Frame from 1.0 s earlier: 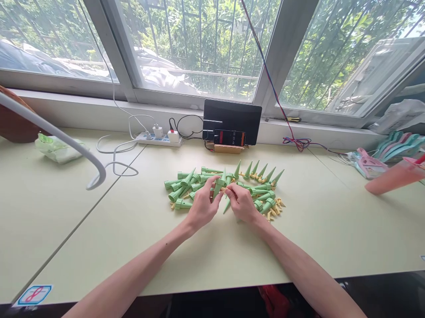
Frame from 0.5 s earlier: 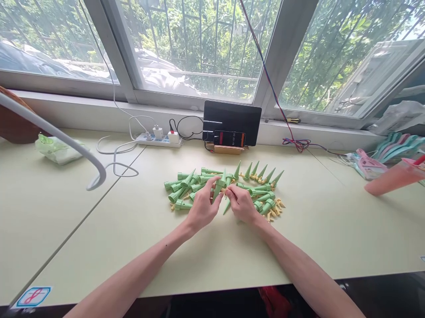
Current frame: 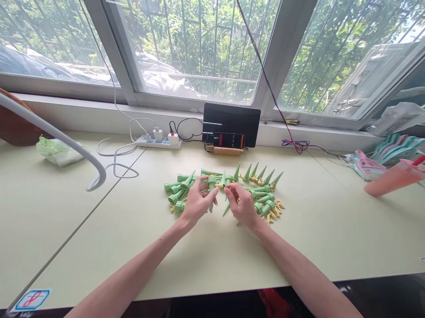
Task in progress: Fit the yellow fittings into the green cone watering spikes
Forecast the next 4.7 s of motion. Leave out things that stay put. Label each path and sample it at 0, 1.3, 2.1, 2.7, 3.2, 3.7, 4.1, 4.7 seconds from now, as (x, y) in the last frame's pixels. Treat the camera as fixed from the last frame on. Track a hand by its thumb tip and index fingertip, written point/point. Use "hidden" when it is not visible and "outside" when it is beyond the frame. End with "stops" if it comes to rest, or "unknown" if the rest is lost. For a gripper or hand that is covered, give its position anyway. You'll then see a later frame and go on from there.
green cone watering spike: (212, 190) (233, 181) (245, 177) stops
left hand: (222, 187)/(213, 179) (221, 185)/(219, 192) (231, 213)/(229, 223) stops
right hand: (227, 191)/(225, 193) (243, 186)/(238, 185) (250, 171)/(248, 175) (251, 172)/(250, 167) (247, 180)/(253, 190) (244, 191)/(252, 193) (243, 188)/(244, 187) (244, 191)/(243, 187)

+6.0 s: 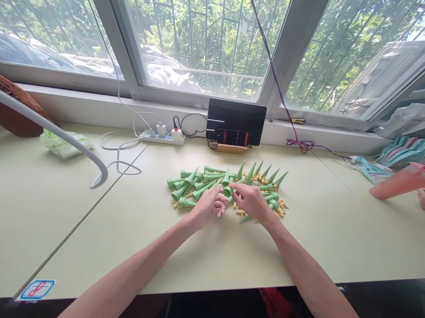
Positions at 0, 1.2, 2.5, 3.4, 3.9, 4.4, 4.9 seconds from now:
green cone watering spike: (227, 191) (228, 183) (226, 176) stops
left hand: (225, 184)/(223, 193) (223, 198)/(225, 204) (225, 191)/(226, 182) (228, 192)/(227, 183) stops
right hand: (236, 193)/(228, 191) (234, 188)/(228, 181) (238, 186)/(236, 181) (235, 190)/(232, 187) stops

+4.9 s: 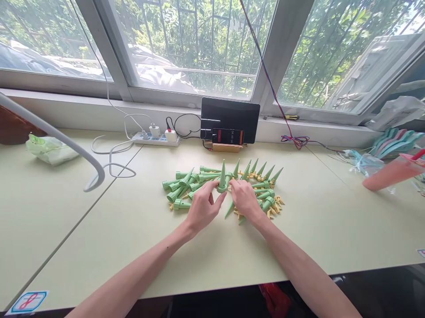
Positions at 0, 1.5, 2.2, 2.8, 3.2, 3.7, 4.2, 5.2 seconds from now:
right hand: (234, 187)/(229, 187) (232, 186)/(226, 183) (231, 186)/(225, 183) (229, 186)/(224, 183) (225, 188)/(223, 185) (226, 188)/(225, 190) (229, 187)/(225, 185) (228, 186)/(223, 180)

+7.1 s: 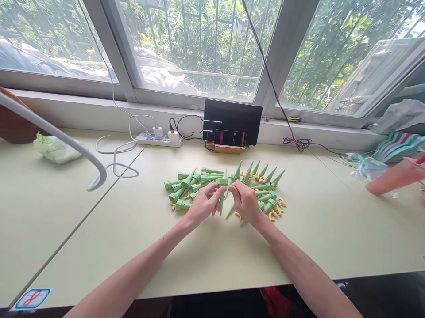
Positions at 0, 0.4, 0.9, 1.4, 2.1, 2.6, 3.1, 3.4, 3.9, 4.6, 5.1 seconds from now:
green cone watering spike: (222, 192) (222, 185) (219, 187) (223, 185) (224, 183) (224, 186) (223, 190) (221, 185) (220, 183) (220, 189) (223, 186)
left hand: (227, 189)/(222, 197) (229, 195)/(225, 191) (218, 179)/(218, 200) (227, 189)/(228, 190) (222, 186)/(223, 180) (223, 183)/(224, 201) (225, 190)/(223, 190) (221, 190)/(223, 182) (221, 190)/(222, 178) (221, 183)/(220, 199) (224, 191)/(228, 186)

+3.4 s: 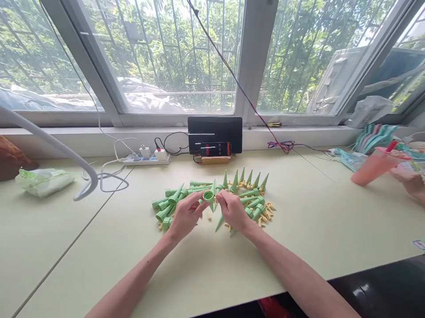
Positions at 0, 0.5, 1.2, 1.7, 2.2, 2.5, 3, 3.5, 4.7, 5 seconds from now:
green cone watering spike: (209, 198) (208, 196) (208, 202) (212, 199) (210, 199) (213, 208) (211, 199) (211, 196) (212, 198) (213, 194)
left hand: (209, 202)/(212, 194) (209, 203)/(210, 190) (208, 196)/(209, 212) (212, 204)/(216, 198) (207, 195)/(213, 214) (212, 202)/(209, 212) (215, 205)/(214, 200) (203, 193)/(205, 219) (214, 204)/(218, 195) (206, 194)/(208, 211)

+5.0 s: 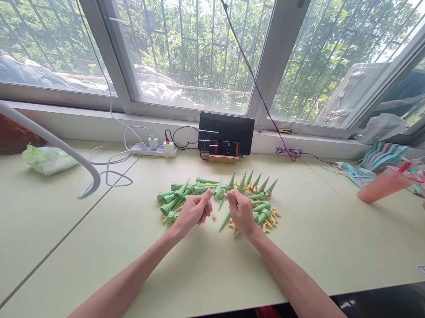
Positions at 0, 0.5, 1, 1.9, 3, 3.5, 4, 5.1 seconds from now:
green cone watering spike: (219, 193) (216, 206) (217, 199) (217, 203) (218, 197) (218, 198) stops
left hand: (213, 192)/(213, 210) (217, 197)/(220, 214) (221, 206)/(221, 203) (217, 197)/(218, 219) (219, 206)/(223, 206) (218, 203)/(220, 194) (218, 196)/(217, 216) (218, 204)/(221, 198)

